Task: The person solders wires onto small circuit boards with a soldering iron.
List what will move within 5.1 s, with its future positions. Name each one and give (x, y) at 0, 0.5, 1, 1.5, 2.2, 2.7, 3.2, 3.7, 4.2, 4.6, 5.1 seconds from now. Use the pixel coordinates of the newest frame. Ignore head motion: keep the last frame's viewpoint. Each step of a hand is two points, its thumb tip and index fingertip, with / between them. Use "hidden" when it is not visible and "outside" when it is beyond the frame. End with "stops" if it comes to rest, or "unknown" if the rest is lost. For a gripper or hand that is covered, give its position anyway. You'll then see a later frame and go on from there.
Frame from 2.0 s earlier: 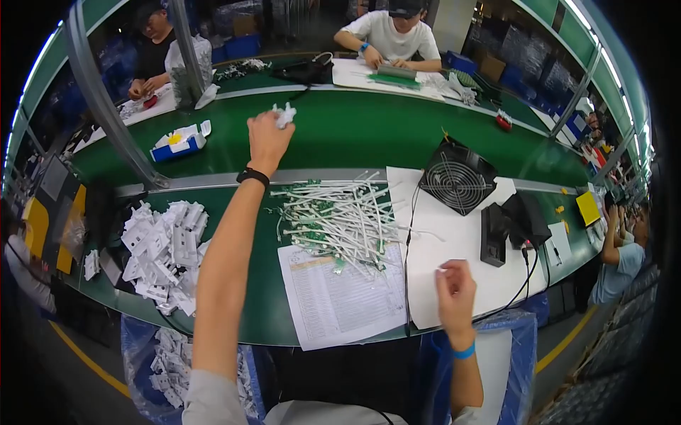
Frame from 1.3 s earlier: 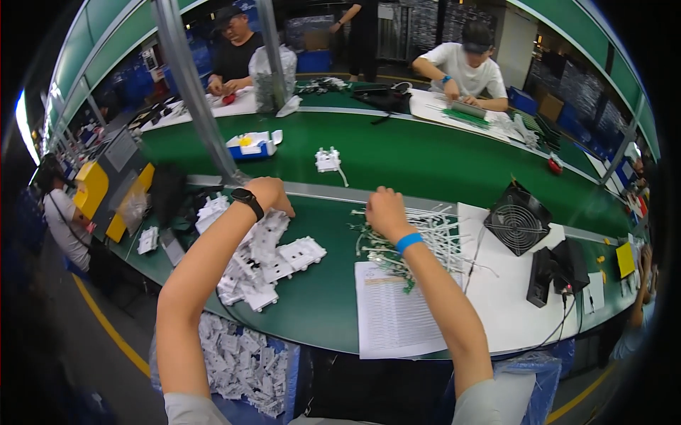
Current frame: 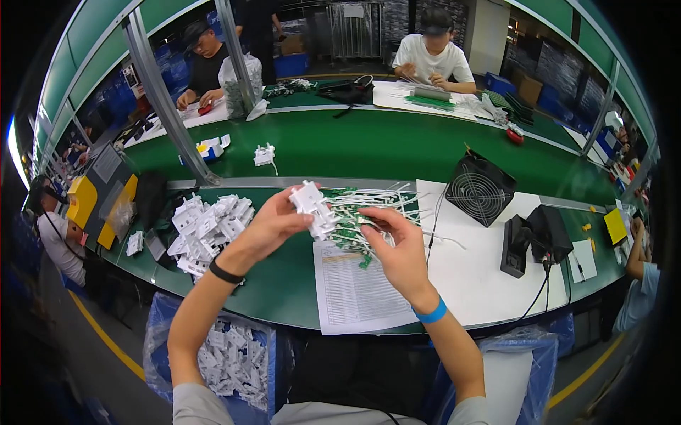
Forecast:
white plastic housing: (313, 209) (329, 247) (328, 257) (328, 269) (356, 262) (418, 231) (449, 288) (459, 283) (460, 277) stops
small green circuit board with white wire: (362, 220) (360, 231) (358, 240) (354, 248) (377, 262) (433, 230) (463, 287) (467, 281) (467, 276) stops
left hand: (312, 217)/(318, 189) (342, 262)/(314, 231) (346, 274)/(313, 251) (346, 285)/(312, 257) (367, 271)/(369, 250) (431, 234)/(426, 221) (461, 286)/(462, 266) (463, 282)/(464, 267) (462, 278)/(465, 261) stops
right hand: (364, 229)/(359, 211) (357, 244)/(368, 236) (352, 251)/(362, 242) (357, 259)/(359, 252) (371, 274)/(373, 261) (422, 263)/(421, 255) (525, 238)/(530, 233) (530, 236)/(531, 237) stops

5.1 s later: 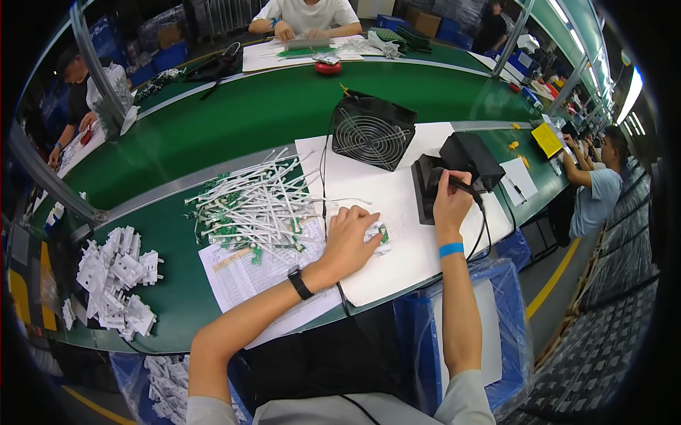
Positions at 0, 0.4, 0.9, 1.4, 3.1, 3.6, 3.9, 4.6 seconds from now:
white plastic housing: (377, 237) (374, 239) (364, 240) (366, 241) (366, 240) (365, 240) (365, 240) (362, 235)
black soldering iron: (461, 184) (481, 207) (449, 219) (441, 236) (435, 233) (435, 231) (442, 237) (435, 238)
left hand: (377, 238)/(377, 217) (374, 238)/(374, 218) (365, 263)/(375, 240) (365, 264)/(376, 243) (364, 264)/(375, 244) (364, 263)/(374, 244) (363, 264)/(375, 244) (352, 254)/(363, 238)
right hand: (445, 170)/(448, 175) (473, 190)/(475, 195) (450, 207)/(450, 216) (445, 230)/(445, 238) (440, 226)/(440, 235) (440, 222)/(439, 232) (448, 227)/(446, 237) (424, 236)/(430, 242)

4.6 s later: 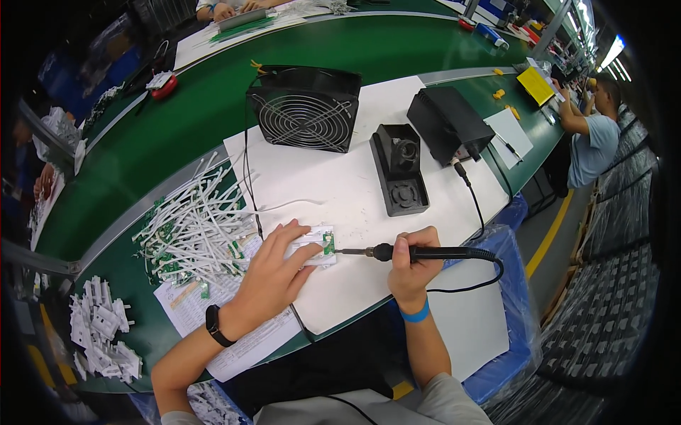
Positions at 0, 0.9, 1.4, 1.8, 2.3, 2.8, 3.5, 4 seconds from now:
white plastic housing: (317, 244) (317, 245) (317, 245) (322, 245) (344, 238) (348, 234) (348, 233) hidden
small green circuit board with white wire: (329, 242) (329, 242) (328, 243) (332, 240) (353, 224) (355, 217) (356, 216) hidden
black soldering iron: (402, 253) (400, 249) (400, 252) (421, 243) (414, 231) (404, 244) (404, 241) (421, 249)
left hand: (309, 268)/(318, 248) (307, 268)/(319, 246) (306, 268)/(323, 243) (315, 271)/(317, 251) (342, 275)/(345, 245) (352, 266)/(347, 238) (352, 266)/(347, 239) unknown
right hand: (394, 237)/(403, 243) (389, 234)/(397, 241) (388, 236)/(398, 242) (420, 228)/(423, 233) (406, 224)/(419, 221) (391, 230)/(403, 236) (392, 226)/(402, 233) (419, 234)/(422, 243)

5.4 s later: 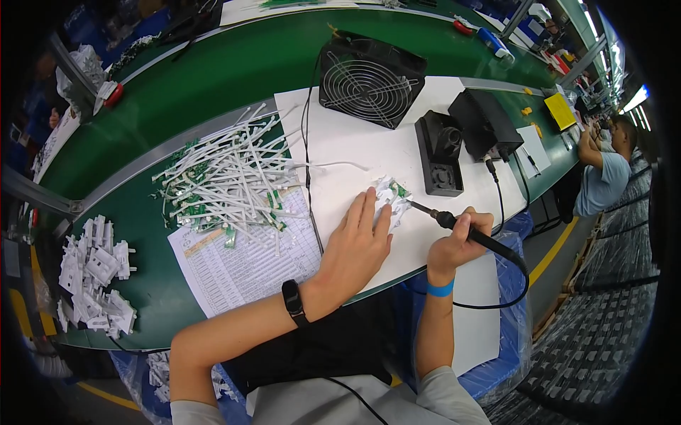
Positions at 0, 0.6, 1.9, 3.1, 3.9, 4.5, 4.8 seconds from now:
white plastic housing: (388, 202) (392, 201) (189, 112) (63, 159) stops
small green circuit board with white wire: (399, 189) (400, 189) hidden (63, 163) stops
black soldering iron: (462, 227) (494, 159) (474, 147) stops
white plastic housing: hidden hidden hidden (112, 225) (71, 190) (103, 244) (125, 257)
small green circuit board with white wire: hidden hidden hidden hidden (236, 36) (136, 212) (161, 227)
left hand: (387, 236)/(385, 206) (384, 236)/(384, 208) (221, 153)/(199, 110) (109, 221)/(102, 213) (58, 191)/(67, 170) (92, 243)/(103, 192) (123, 263)/(129, 214)
right hand: (466, 211)/(463, 221) (484, 142)/(483, 151) (424, 240)/(429, 244) (157, 175)/(159, 164) (236, 33)/(226, 40) (140, 219)/(144, 218) (163, 225)/(169, 223)

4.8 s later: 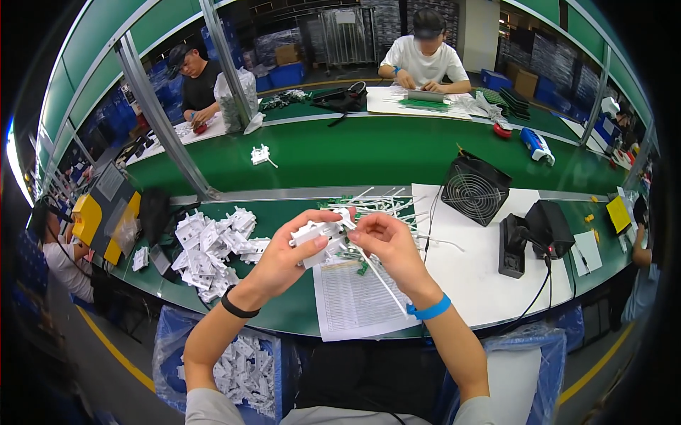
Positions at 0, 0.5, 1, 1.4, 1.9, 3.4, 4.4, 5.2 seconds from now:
black soldering iron: (537, 242) (537, 242) (537, 242) (537, 242) (541, 247) (495, 278) (497, 274) (491, 285)
white plastic housing: (322, 236) (340, 245) (366, 214) (420, 243) (446, 284) (442, 273) stops
small green circuit board with white wire: (347, 233) (359, 243) (377, 215) (429, 231) (455, 277) (451, 273) stops
left hand: (324, 237)/(336, 215) (350, 254)/(354, 229) (374, 214)/(374, 198) (431, 235)/(427, 213) (456, 278)/(454, 263) (428, 295)/(449, 277) (429, 294)/(449, 277) (424, 283)/(445, 267)
right hand: (351, 232)/(351, 233) (360, 252)/(364, 253) (392, 249)/(392, 230) (468, 261)/(466, 258) (534, 238)/(535, 240) (489, 268)/(494, 273) (493, 265)/(495, 269) (486, 272)/(490, 278)

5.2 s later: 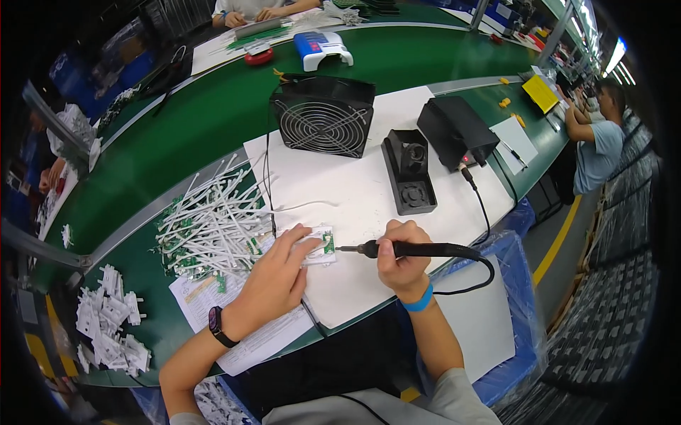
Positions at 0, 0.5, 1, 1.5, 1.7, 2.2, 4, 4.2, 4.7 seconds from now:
black soldering iron: (390, 250) (389, 250) (396, 246) (399, 224) (401, 237) (393, 231) (409, 225) (407, 224) (485, 197)
white plastic housing: (317, 244) (319, 245) (318, 244) (338, 234) (337, 232) (342, 229) stops
small green circuit board with white wire: (329, 243) (331, 244) (330, 242) (346, 220) (343, 215) (347, 213) stops
left hand: (300, 271)/(317, 243) (302, 272)/(313, 236) (303, 271)/(317, 239) (341, 264)/(338, 239) (339, 265)/(338, 240) (351, 262)/(343, 240) stops
right hand: (375, 237)/(385, 243) (368, 241)/(381, 242) (379, 233)/(390, 238) (385, 215)/(400, 213) (389, 215)/(401, 224) (385, 213)/(396, 221) (408, 204)/(411, 219) (408, 204)/(410, 218) (483, 179)/(478, 188)

